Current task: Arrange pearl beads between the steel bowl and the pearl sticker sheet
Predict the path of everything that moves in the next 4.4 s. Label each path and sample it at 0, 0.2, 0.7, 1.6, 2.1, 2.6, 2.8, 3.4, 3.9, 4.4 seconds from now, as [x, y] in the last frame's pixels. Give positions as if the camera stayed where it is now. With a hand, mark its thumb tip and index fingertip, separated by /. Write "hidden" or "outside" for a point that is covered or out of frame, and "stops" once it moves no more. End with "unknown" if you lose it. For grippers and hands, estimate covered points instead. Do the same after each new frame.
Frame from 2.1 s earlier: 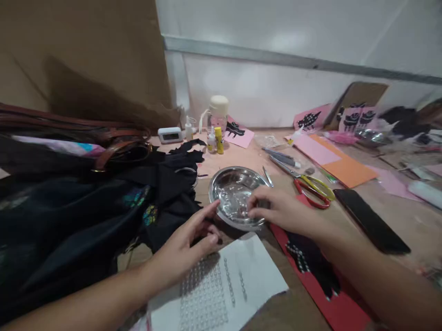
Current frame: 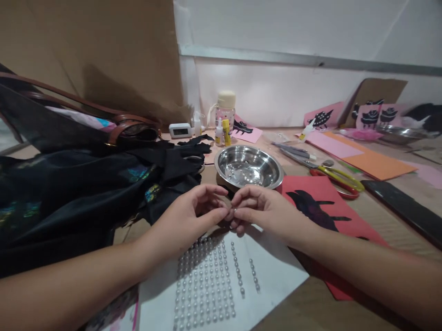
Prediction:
left hand: [229, 211]/[226, 197] [229, 215]/[227, 199] [232, 216]/[231, 198] [249, 160]/[250, 141] [237, 172]/[231, 157] [234, 212]/[234, 210] [233, 215]/[233, 214] [232, 216]/[234, 219] [230, 217]/[230, 224] [227, 219]/[232, 221]
right hand: [228, 216]/[234, 210] [227, 216]/[232, 215] [236, 205]/[238, 203] [230, 208]/[237, 206] [233, 208]/[238, 205] [231, 214]/[234, 206] stops

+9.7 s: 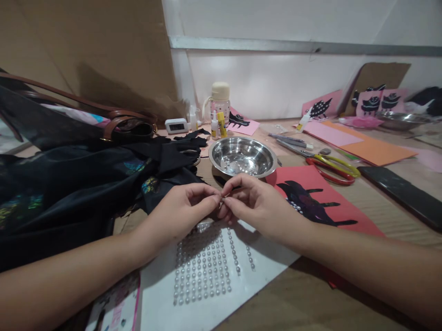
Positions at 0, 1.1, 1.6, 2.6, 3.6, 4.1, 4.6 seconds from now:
left hand: [224, 198]/[224, 210] [228, 198]/[226, 198] [229, 226]/[235, 208] [229, 229]/[235, 217] [227, 207]/[232, 195] [226, 199]/[226, 178] [231, 209]/[233, 182]
right hand: [220, 201]/[224, 196] [232, 194]/[228, 193] [241, 216]/[237, 220] [253, 235]/[247, 243] [256, 230]/[247, 235] [229, 200]/[225, 198] [241, 195]/[237, 197]

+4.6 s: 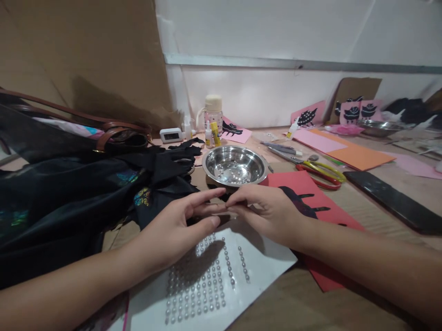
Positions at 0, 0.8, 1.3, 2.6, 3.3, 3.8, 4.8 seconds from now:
left hand: [224, 217]/[226, 191] [226, 230]/[235, 195] [226, 228]/[238, 200] [228, 225]/[243, 204] [222, 228]/[247, 206] [222, 213]/[236, 196] [226, 210]/[229, 191]
right hand: [235, 203]/[230, 206] [238, 199]/[232, 196] [238, 197]/[234, 200] [241, 198]/[234, 203] [236, 205]/[225, 206] [246, 195]/[243, 205] unknown

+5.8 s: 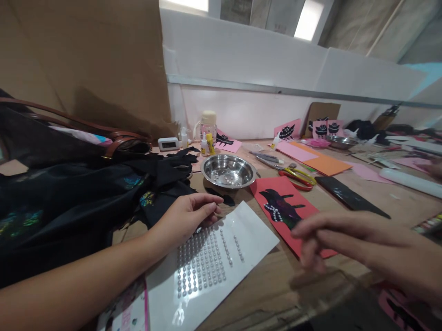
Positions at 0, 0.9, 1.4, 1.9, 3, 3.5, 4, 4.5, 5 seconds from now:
steel bowl: [229, 172] [223, 175] [213, 186] [217, 185] [213, 184] stops
short strip of pearl beads: hidden hidden hidden hidden [224, 195] [225, 184] [216, 192] stops
left hand: [223, 204]/[223, 203] [201, 173]/[194, 177] [202, 190]/[197, 176] [197, 190]/[201, 171] [201, 188]/[199, 176] [204, 186]/[206, 178] [214, 195]/[217, 192] [211, 189]/[212, 194] [208, 192]/[209, 197]
right hand: [308, 231]/[291, 238] [238, 194]/[232, 197] [245, 197]/[226, 199] [231, 183]/[220, 185] [226, 194]/[224, 195] [224, 183]/[223, 188] [217, 190]/[217, 197] [221, 189]/[214, 191] [223, 192]/[219, 194]

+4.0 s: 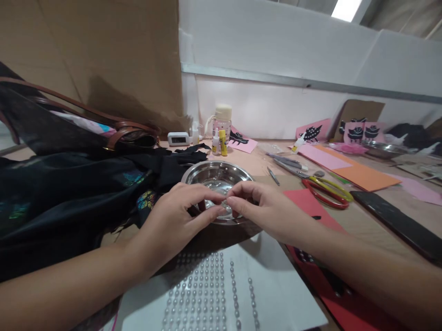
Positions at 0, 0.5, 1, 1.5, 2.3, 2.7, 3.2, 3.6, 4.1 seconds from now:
steel bowl: [219, 191] [219, 191] [219, 191] [226, 195] [232, 194] [235, 194] [233, 195] [228, 193] [228, 189]
short strip of pearl beads: [225, 202] [225, 197] [224, 198] [228, 211] hidden hidden hidden hidden hidden
small pearl bead: hidden hidden hidden hidden hidden hidden [238, 204] [231, 200] [223, 205]
left hand: [222, 206]/[226, 202] [220, 198]/[220, 203] [216, 201]/[216, 206] [209, 209]/[218, 217] [208, 203]/[211, 184] [209, 206]/[213, 188] [198, 201]/[208, 184] [212, 201]/[224, 193] [219, 204]/[220, 210]
right hand: [226, 199]/[226, 207] [232, 198]/[223, 199] [234, 203]/[229, 204] [240, 207]/[233, 211] [242, 209]/[231, 216] [239, 211]/[234, 219] [234, 209]/[242, 203] [228, 203]/[235, 199] [223, 208]/[225, 204]

